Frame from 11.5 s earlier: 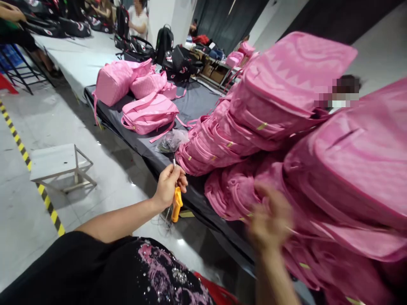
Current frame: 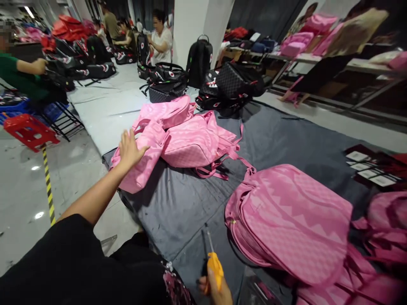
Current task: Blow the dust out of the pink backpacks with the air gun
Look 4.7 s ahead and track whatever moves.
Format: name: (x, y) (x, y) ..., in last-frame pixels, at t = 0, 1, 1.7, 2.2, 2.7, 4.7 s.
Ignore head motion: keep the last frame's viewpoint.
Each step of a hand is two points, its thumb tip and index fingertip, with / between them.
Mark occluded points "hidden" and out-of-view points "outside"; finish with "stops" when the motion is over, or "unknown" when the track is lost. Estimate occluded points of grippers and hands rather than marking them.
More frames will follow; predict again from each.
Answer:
yellow air gun: (214, 269) (201, 210) (147, 288) (168, 260) (172, 196) (138, 272)
pink shark-print backpack: (140, 157) (114, 154) (188, 241) (157, 204) (154, 196) hidden
left hand: (152, 147)/(135, 129) (87, 132)/(95, 133) (149, 197)/(154, 205) (143, 228)/(149, 202) (131, 179)/(140, 187) unknown
right hand: (201, 259)/(199, 261) (195, 205)/(193, 208) (135, 286)/(137, 295) (163, 256)/(162, 264) (165, 195)/(172, 207) (131, 277)/(135, 286)

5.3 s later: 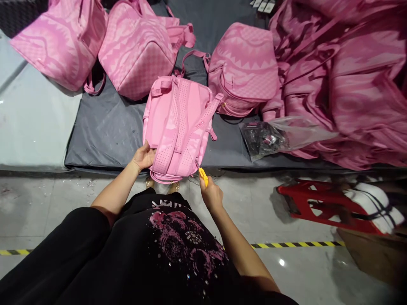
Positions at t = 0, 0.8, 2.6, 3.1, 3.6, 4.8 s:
yellow air gun: (203, 176) (186, 193) (219, 172) hidden hidden (200, 155)
pink shark-print backpack: (177, 129) (183, 123) (206, 136) (205, 132) (191, 122) (198, 108)
left hand: (149, 138)/(163, 141) (160, 130)/(173, 139) (187, 124)/(191, 118) (214, 134)/(207, 137) (197, 99)/(193, 103) (222, 94)/(206, 101)
right hand: (201, 179)/(205, 180) (186, 202)/(189, 204) (218, 175)/(215, 172) unknown

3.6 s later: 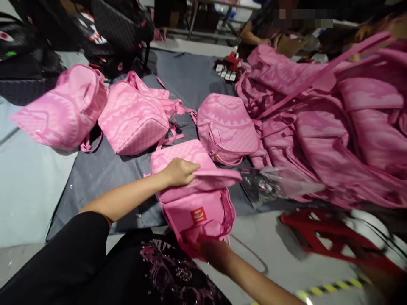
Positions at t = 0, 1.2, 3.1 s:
pink shark-print backpack: (193, 195) (195, 182) (195, 196)
left hand: (195, 173)/(192, 174) (220, 174)/(205, 175) (178, 202)/(171, 199)

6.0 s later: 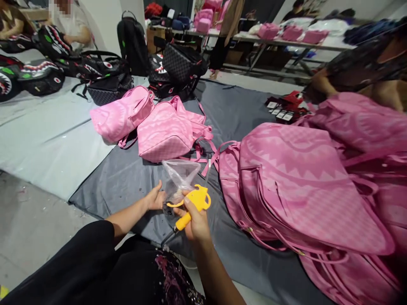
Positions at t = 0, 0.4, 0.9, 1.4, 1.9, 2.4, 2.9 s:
yellow air gun: (195, 202) (132, 188) (194, 208) (225, 250) (240, 278) (254, 297) hidden
pink shark-print backpack: (167, 133) (167, 133) (167, 133) (171, 128) (159, 180) (178, 184) (187, 230)
clear plastic bag of tags: (180, 182) (115, 177) (107, 174) stops
left hand: (164, 181)/(176, 194) (109, 168)/(108, 169) (121, 144)/(110, 134) (140, 95)/(147, 96) (156, 231)/(160, 208) (184, 190)/(185, 183) (175, 169)/(166, 164)
right hand: (185, 197)/(186, 193) (120, 193)/(126, 190) (182, 200)/(186, 205) (213, 241)/(224, 234) (230, 278)/(231, 261) (245, 300)/(247, 276) unknown

